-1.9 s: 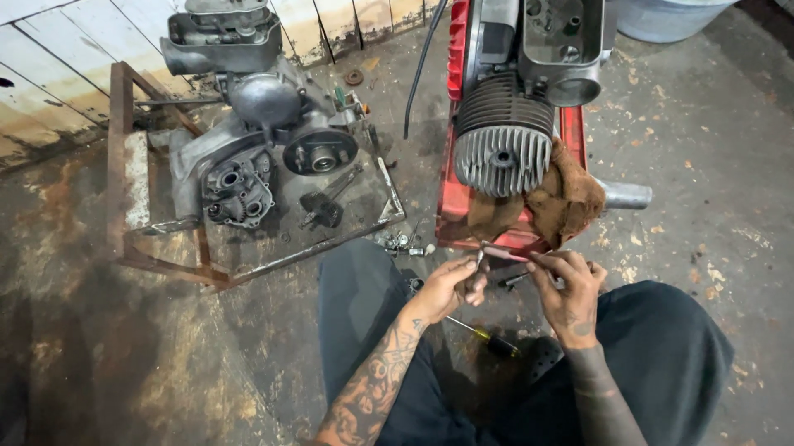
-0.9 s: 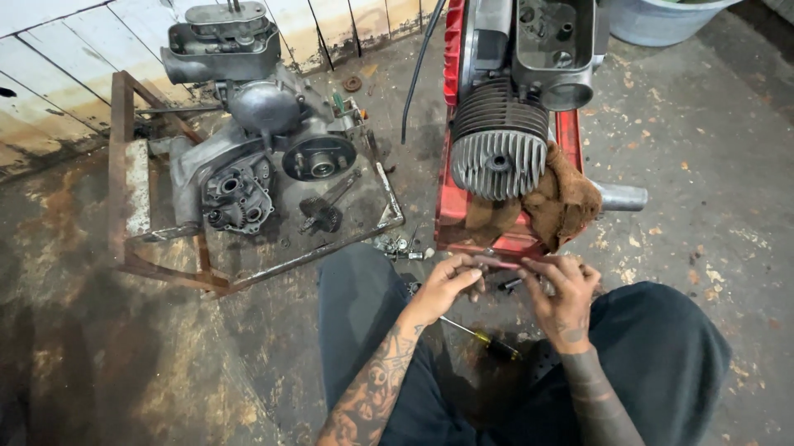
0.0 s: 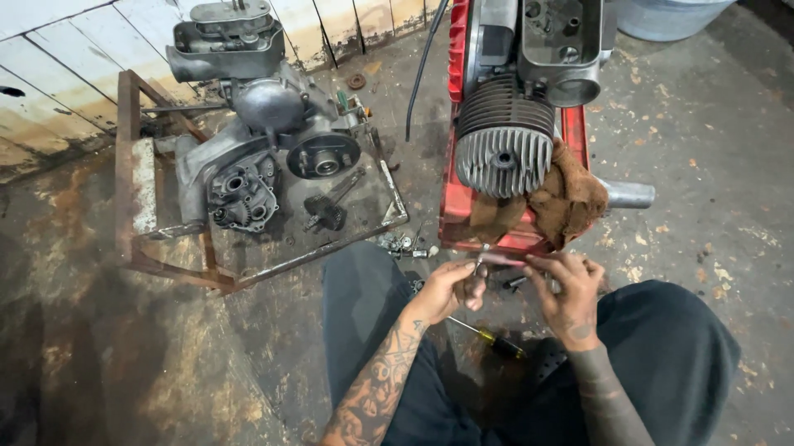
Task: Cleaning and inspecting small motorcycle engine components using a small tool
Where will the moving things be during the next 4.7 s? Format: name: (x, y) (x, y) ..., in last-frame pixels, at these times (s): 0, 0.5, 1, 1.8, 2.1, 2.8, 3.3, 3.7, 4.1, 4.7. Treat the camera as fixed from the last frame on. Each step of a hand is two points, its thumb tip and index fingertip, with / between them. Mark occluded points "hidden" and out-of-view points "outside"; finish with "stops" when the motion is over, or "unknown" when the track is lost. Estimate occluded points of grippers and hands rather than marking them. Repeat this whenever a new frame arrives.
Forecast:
red toothbrush: (517, 264) (512, 269) (513, 268) (519, 267) (533, 256) (534, 260) (541, 270) (543, 275) (532, 260) (496, 278)
short metal shaft: (481, 259) (484, 261) (483, 260) (479, 262) (481, 260) (492, 280) (493, 283) (492, 286) (495, 281) (475, 255)
left hand: (472, 261)/(485, 267) (472, 267)/(480, 274) (473, 267)/(481, 275) (471, 265)/(480, 273) (471, 265)/(480, 274) (482, 284)/(489, 292) (481, 285)/(490, 292) (482, 287)/(491, 294) (485, 291)/(490, 283) (472, 262)/(477, 254)
right hand: (521, 271)/(525, 261) (519, 274)/(522, 266) (518, 275)/(522, 269) (524, 272)/(528, 265) (541, 261)/(546, 257) (540, 265)/(540, 258) (549, 275)/(548, 270) (550, 272)/(550, 268) (524, 277)/(527, 265) (503, 278)/(494, 280)

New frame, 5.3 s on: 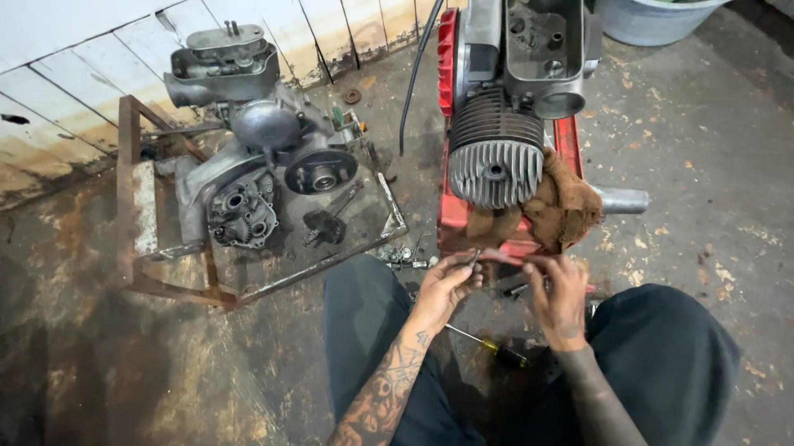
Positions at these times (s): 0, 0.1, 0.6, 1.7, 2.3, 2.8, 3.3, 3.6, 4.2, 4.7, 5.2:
red toothbrush: (519, 263) (517, 263) (514, 276) (533, 266) (528, 283) (522, 279) (526, 273) (523, 273) (514, 268) (507, 287) (491, 305)
short metal shaft: (474, 261) (474, 264) (475, 276) (482, 275) (482, 288) (479, 283) (480, 277) (480, 280) (413, 244) (401, 220) hidden
left hand: (468, 271)/(471, 257) (466, 268)/(471, 258) (470, 271)/(475, 261) (475, 279)/(479, 269) (473, 284)/(481, 276) (471, 276)/(482, 270) (471, 275)/(480, 269) (472, 277)/(480, 265) (414, 237)/(415, 234) (403, 225)/(402, 214) (403, 250)/(402, 245)
right hand: (524, 267)/(528, 263) (527, 266)/(532, 262) (524, 272)/(526, 265) (540, 271)/(534, 265) (535, 280)/(528, 273) (529, 275)/(527, 265) (533, 272)/(533, 264) (531, 268)/(532, 265) (522, 271)/(524, 264) (518, 289)/(518, 281) (505, 305)/(504, 298)

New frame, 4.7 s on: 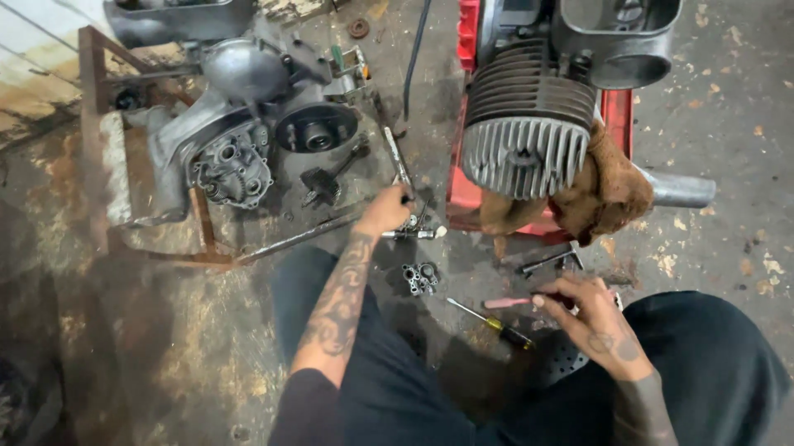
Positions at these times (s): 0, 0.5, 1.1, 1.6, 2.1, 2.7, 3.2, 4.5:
red toothbrush: (526, 301) (505, 316) (483, 319) (613, 259) (682, 254) (680, 249) (675, 247) (535, 277)
left hand: (409, 207)/(408, 193) (410, 227)/(410, 220) (425, 220)/(420, 222) (477, 219)/(478, 223) (522, 281)/(533, 267) (527, 297)/(533, 287) (530, 300)/(529, 297) (487, 282)/(485, 260)
right hand: (539, 306)/(539, 295) (521, 319)/(521, 309) (499, 317)/(497, 309) (620, 260)/(617, 267) (697, 250)/(675, 259) (693, 246)/(673, 258) (686, 240)/(667, 253) (546, 283)/(554, 281)

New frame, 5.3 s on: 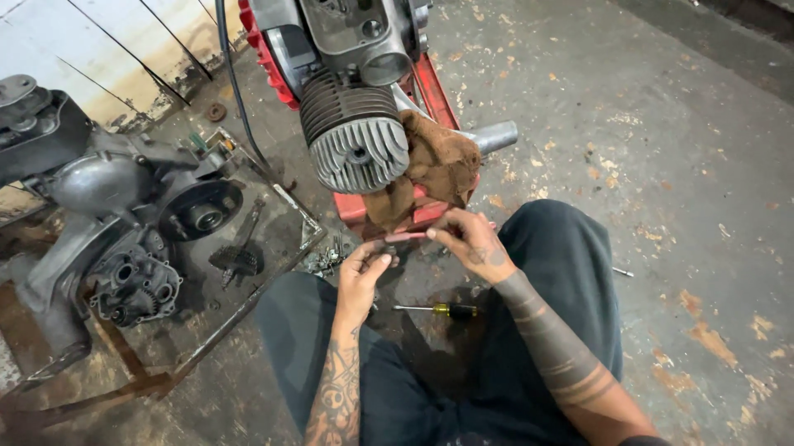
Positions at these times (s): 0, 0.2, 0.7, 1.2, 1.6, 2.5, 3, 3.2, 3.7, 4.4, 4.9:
left hand: (388, 258)/(387, 244) (388, 259)/(388, 245) (385, 260)/(384, 247) (385, 259)/(384, 247) (387, 261)/(385, 249) (386, 257)/(378, 239) (398, 260)/(378, 236) (399, 262)/(383, 243) (401, 250)/(390, 228) (389, 250)/(380, 231) (382, 251)/(383, 236)

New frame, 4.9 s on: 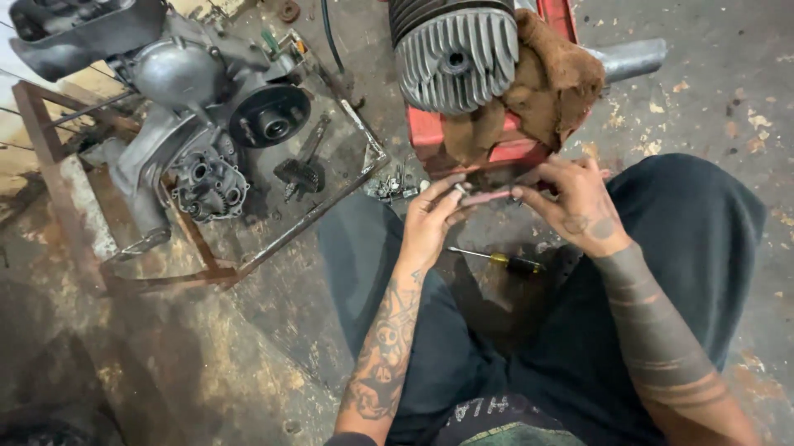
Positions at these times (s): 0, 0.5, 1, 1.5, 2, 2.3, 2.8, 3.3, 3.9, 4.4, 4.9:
red toothbrush: (506, 193) (524, 182) (530, 182) (496, 193) (473, 190) (478, 192) (482, 200) (475, 201) (553, 190) (561, 176) (553, 170)
small metal bolt: (460, 190) (467, 190) (477, 195) (457, 212) (424, 213) (363, 195) hidden hidden hidden hidden hidden
left hand: (457, 194)/(460, 177) (464, 194)/(463, 173) (469, 196)/(469, 180) (452, 211)/(449, 188) (421, 216)/(418, 203) (371, 197)/(367, 191) (375, 199)/(375, 187) (387, 206)/(378, 197) (434, 230)/(419, 239) (502, 218)/(501, 212) (476, 235)/(473, 225)
right hand: (519, 192)/(530, 185) (532, 187)/(541, 179) (535, 188)/(552, 184) (506, 191)/(516, 185) (479, 196)/(495, 189) (484, 193)/(496, 189) (492, 203)/(500, 201) (483, 202)/(490, 198) (568, 187)/(575, 185) (572, 177)/(576, 172) (566, 171)/(566, 166)

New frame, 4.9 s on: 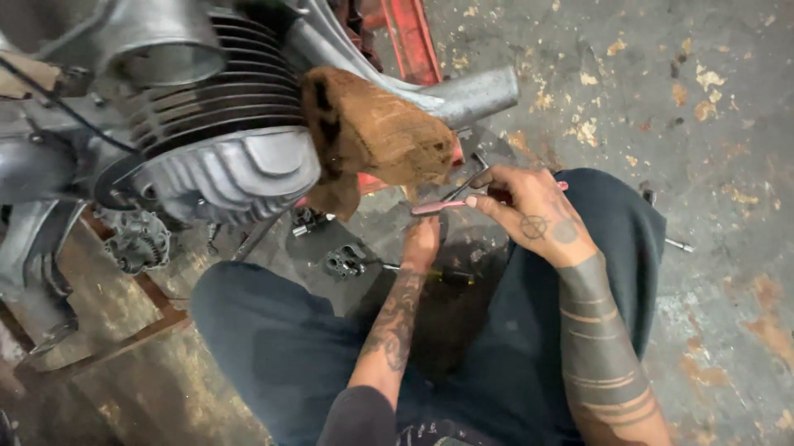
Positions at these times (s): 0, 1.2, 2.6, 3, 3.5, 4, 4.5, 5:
red toothbrush: (462, 203) (403, 269) (405, 282) (404, 291) (409, 287) (422, 272) (422, 280) (414, 279)
small metal fitting: hidden (389, 256) (389, 261) (389, 273) (386, 282) (388, 265) stops
left hand: (437, 227)/(434, 216) (378, 261)/(383, 248) (383, 269)/(385, 259) (384, 275)/(384, 264) (382, 286)/(377, 266) (383, 273)/(382, 261) stops
right hand: (475, 206)/(478, 194) (408, 274)/(419, 261) (411, 284)/(420, 278) (409, 288)/(419, 278) (419, 288)/(429, 279) (430, 280)/(437, 268) (425, 284)/(434, 273) (423, 281)/(433, 268)

